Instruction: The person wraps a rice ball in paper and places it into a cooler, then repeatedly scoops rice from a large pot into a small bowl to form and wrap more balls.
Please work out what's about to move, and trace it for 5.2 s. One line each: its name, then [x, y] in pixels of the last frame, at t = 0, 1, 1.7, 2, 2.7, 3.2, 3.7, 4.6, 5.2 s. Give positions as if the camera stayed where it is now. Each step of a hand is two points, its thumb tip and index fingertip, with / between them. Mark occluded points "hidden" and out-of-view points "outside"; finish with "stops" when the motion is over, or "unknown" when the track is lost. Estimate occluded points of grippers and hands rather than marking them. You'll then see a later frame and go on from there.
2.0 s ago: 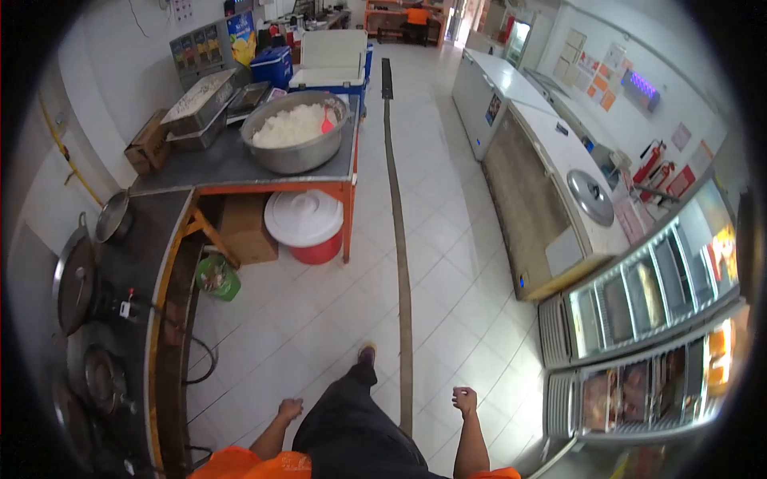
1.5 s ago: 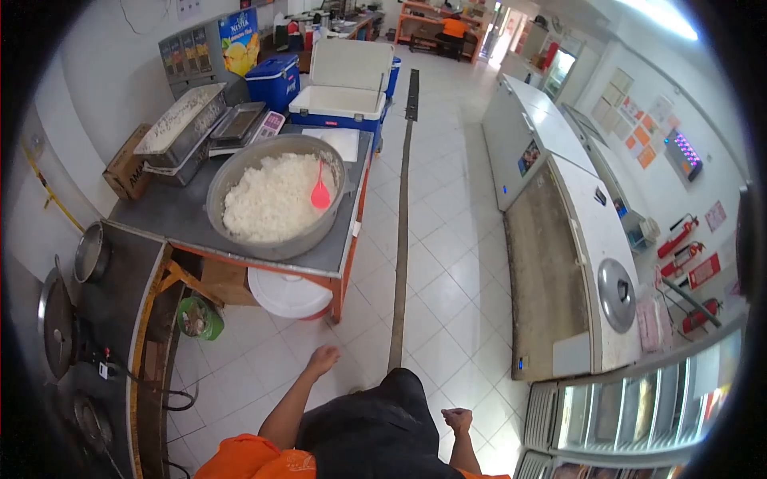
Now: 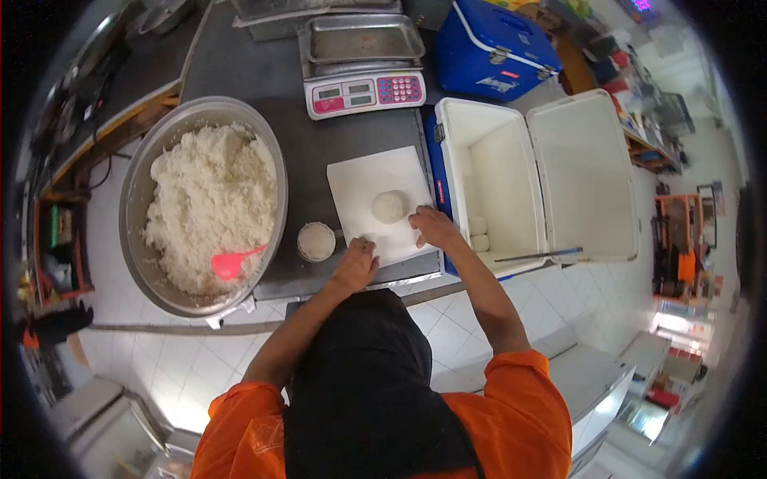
white rice ball: [388, 207] [388, 207] hidden hidden [393, 219] [390, 212] [387, 220] [487, 207] [475, 205]
white wrapping paper sheet: [380, 206] [396, 202] [389, 193] [387, 192] [397, 214] [393, 210] [389, 218] [491, 204] [476, 205]
left hand: [377, 260]/[372, 248] [368, 252]/[368, 247] [393, 239]/[394, 224] [388, 234]/[391, 215] [380, 235]/[378, 216] [368, 203]/[370, 191] [381, 242]/[369, 213] [476, 201]/[476, 201] [456, 235]/[440, 225]
right hand: [419, 239]/[417, 228] [424, 244]/[418, 239] [389, 177]/[388, 167] [393, 186]/[390, 179] [408, 230]/[404, 218] [404, 202]/[407, 195] [390, 237]/[401, 209] [484, 225]/[492, 198] [471, 203]/[466, 200]

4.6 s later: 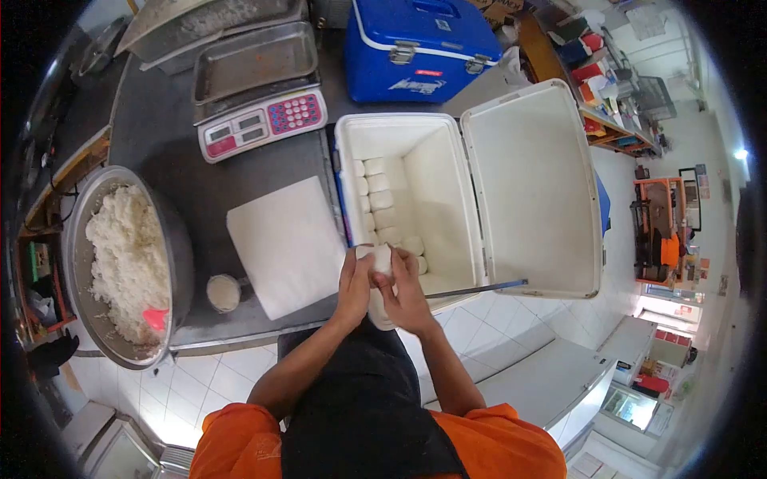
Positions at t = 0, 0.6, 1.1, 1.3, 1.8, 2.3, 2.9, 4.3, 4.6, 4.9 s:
pink plastic rice scoop: [156, 319] [156, 319] [156, 319] [156, 319] [156, 319] [156, 319] [154, 322] [123, 236] [148, 281] [152, 298]
small clear measuring cup: [224, 292] [224, 292] [224, 292] [223, 292] [280, 270] [291, 258] [208, 388] [123, 365] stops
white rice ball: [376, 260] [408, 225] [408, 228] hidden hidden hidden hidden hidden hidden hidden
white wrapping paper sheet: [376, 260] [408, 225] [408, 228] hidden hidden hidden hidden hidden hidden hidden
white rice ball: [223, 292] [223, 292] [223, 292] [222, 291] [284, 268] [296, 252] [289, 253] stops
left hand: [364, 252]/[372, 247] [337, 297]/[326, 280] [257, 311]/[228, 324] [240, 285]/[202, 303] [283, 313]/[233, 281] [254, 355]/[223, 343] [183, 381]/[203, 372] [110, 367]/[122, 355] [116, 358]/[122, 350] [115, 360]/[119, 352]
right hand: [379, 278]/[389, 244] [404, 222]/[400, 218] [403, 215]/[401, 201] [421, 212]/[424, 195] [281, 258]/[279, 247] [284, 270]/[286, 243] [145, 363]/[144, 354] [95, 267]/[99, 262] [122, 318]/[127, 315] [118, 326]/[121, 316]

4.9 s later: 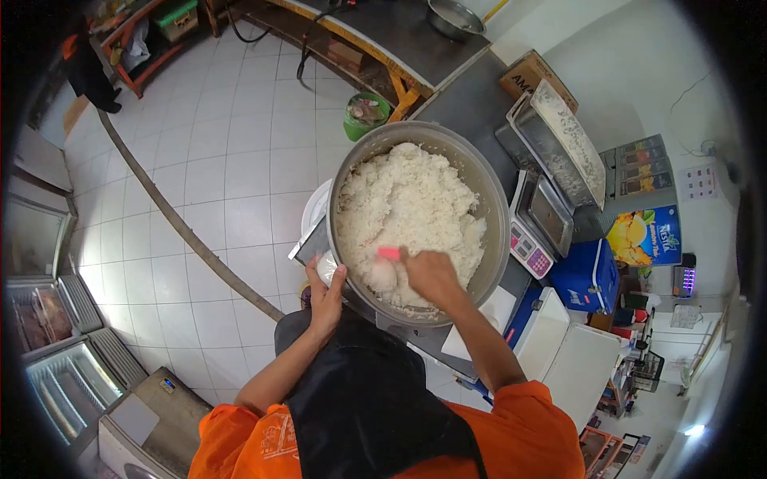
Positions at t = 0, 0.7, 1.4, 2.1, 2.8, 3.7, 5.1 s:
pink plastic rice scoop: [387, 255] [397, 280] [411, 234] [398, 244] [400, 245] hidden [424, 285]
small clear measuring cup: [327, 268] [326, 268] [404, 242] [395, 238] [399, 240] [455, 262] [509, 335]
white rice ball: hidden hidden hidden [393, 237] [397, 237] [458, 261] [509, 334]
left hand: [339, 266]/[323, 255] [340, 268]/[320, 253] [394, 221]/[410, 225] [385, 219]/[403, 221] [387, 222]/[406, 223] [420, 240]/[451, 243] [499, 324]/[510, 325]
right hand: [410, 261]/[409, 255] [409, 287]/[399, 289] [424, 269]/[433, 246] [420, 271]/[415, 266] [429, 271]/[426, 269] [438, 306]/[442, 296] [583, 341]/[572, 352]

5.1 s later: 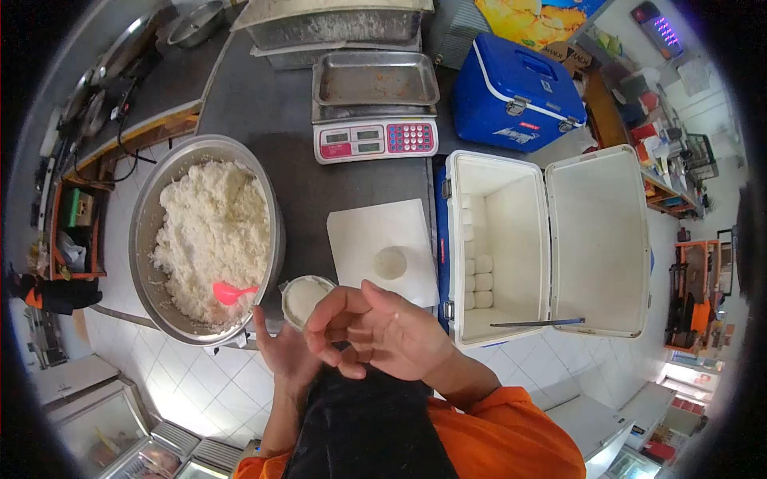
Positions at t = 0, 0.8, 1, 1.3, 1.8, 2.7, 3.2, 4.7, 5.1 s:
small clear measuring cup: [308, 303] [321, 312] [319, 313] [316, 310] [306, 290] stops
white rice ball: [308, 301] [321, 310] [319, 312] [316, 309] [305, 290] stops
left hand: [250, 309]/[304, 287] [268, 312]/[312, 291] [266, 313]/[312, 293] [288, 307]/[309, 294] [286, 325]/[303, 323] [368, 297]/[368, 292] [363, 286]/[360, 282] [383, 279]/[390, 266] [387, 285]/[392, 265]
right hand: [372, 271]/[313, 325] outside outside [331, 338]/[338, 273] [311, 310]/[309, 269] [410, 303]/[410, 289] [419, 270]/[415, 266] [413, 256]/[417, 255] [399, 231]/[399, 226]

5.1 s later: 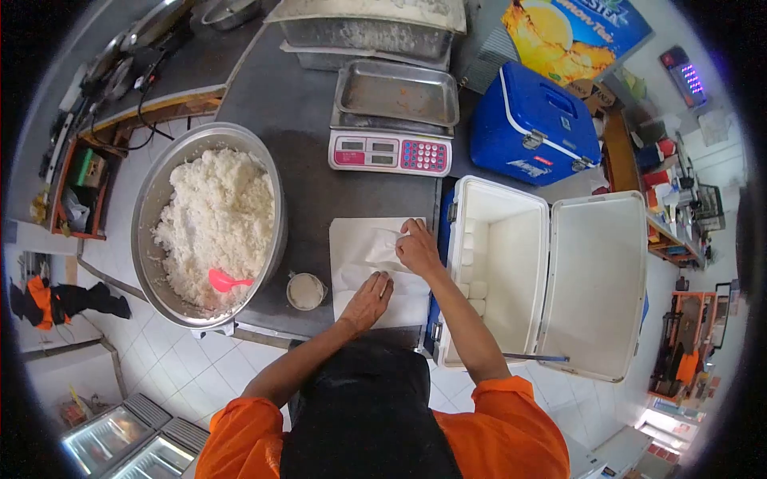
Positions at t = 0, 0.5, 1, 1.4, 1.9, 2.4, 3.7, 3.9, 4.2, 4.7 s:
white rice ball: hidden hidden hidden [387, 281] [384, 276] [384, 276] [440, 312] [486, 291] [480, 264] [476, 274]
white wrapping paper sheet: [382, 257] [376, 264] [378, 278] [387, 280] [384, 277] [384, 277] [440, 312] [487, 292] [480, 264] [477, 274]
left hand: [380, 298]/[387, 279] [384, 295]/[387, 278] [350, 288]/[357, 281] [376, 299]/[379, 283] [359, 285]/[363, 281] [365, 271]/[368, 263] [436, 295]/[440, 302] [468, 292]/[460, 285] [476, 331]/[470, 314] [476, 328]/[466, 312]
right hand: [399, 247]/[400, 241] [394, 273]/[397, 271] [399, 296]/[392, 284] [399, 295]/[397, 283] [405, 288]/[408, 280] [404, 277]/[403, 273] [430, 326]/[453, 299] [488, 306]/[497, 279] [483, 267]/[476, 254] [475, 273]/[474, 265]

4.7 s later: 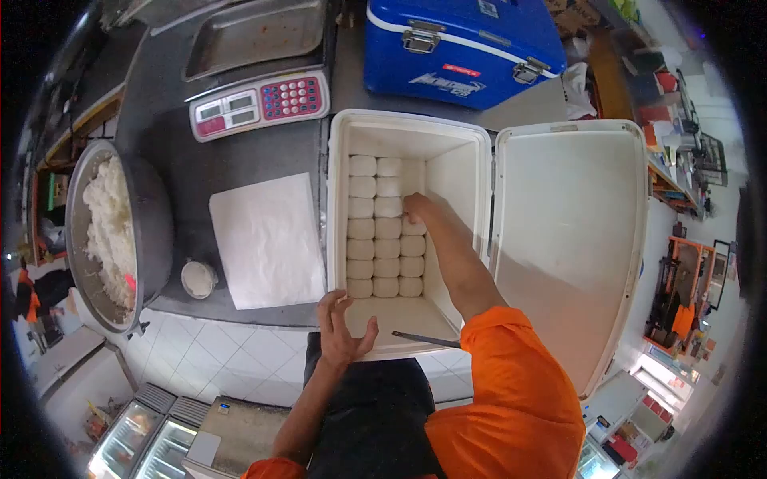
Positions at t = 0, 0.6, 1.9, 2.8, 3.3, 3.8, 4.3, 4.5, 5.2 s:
pink plastic rice scoop: [129, 283] [129, 283] [129, 283] [129, 283] [129, 283] [129, 283] [130, 288] [153, 266] [99, 211]
small clear measuring cup: [199, 278] [199, 278] [199, 278] [205, 286] [251, 253] [270, 277] [168, 371] [144, 368] [107, 322]
white rice ball: [198, 278] [198, 278] [198, 278] [206, 285] [256, 251] [262, 252] [262, 252] hidden hidden
large blue cooler with open white lid: [410, 234] [404, 247] [409, 270] [374, 254] stops
left hand: [370, 317]/[349, 298] [351, 298]/[323, 274] [352, 317]/[324, 292] [223, 298]/[184, 277] [231, 335]/[190, 304] [204, 354]/[193, 331] [149, 359]/[167, 356] [128, 362]/[140, 354] [98, 325]/[105, 312]
right hand: [409, 224]/[410, 213] [428, 342]/[425, 361] [448, 362]/[463, 345] [231, 275]/[229, 281] [244, 269]/[243, 246] [264, 285]/[289, 262] [109, 321]/[110, 314] [131, 281]/[131, 280] [75, 247]/[79, 231]

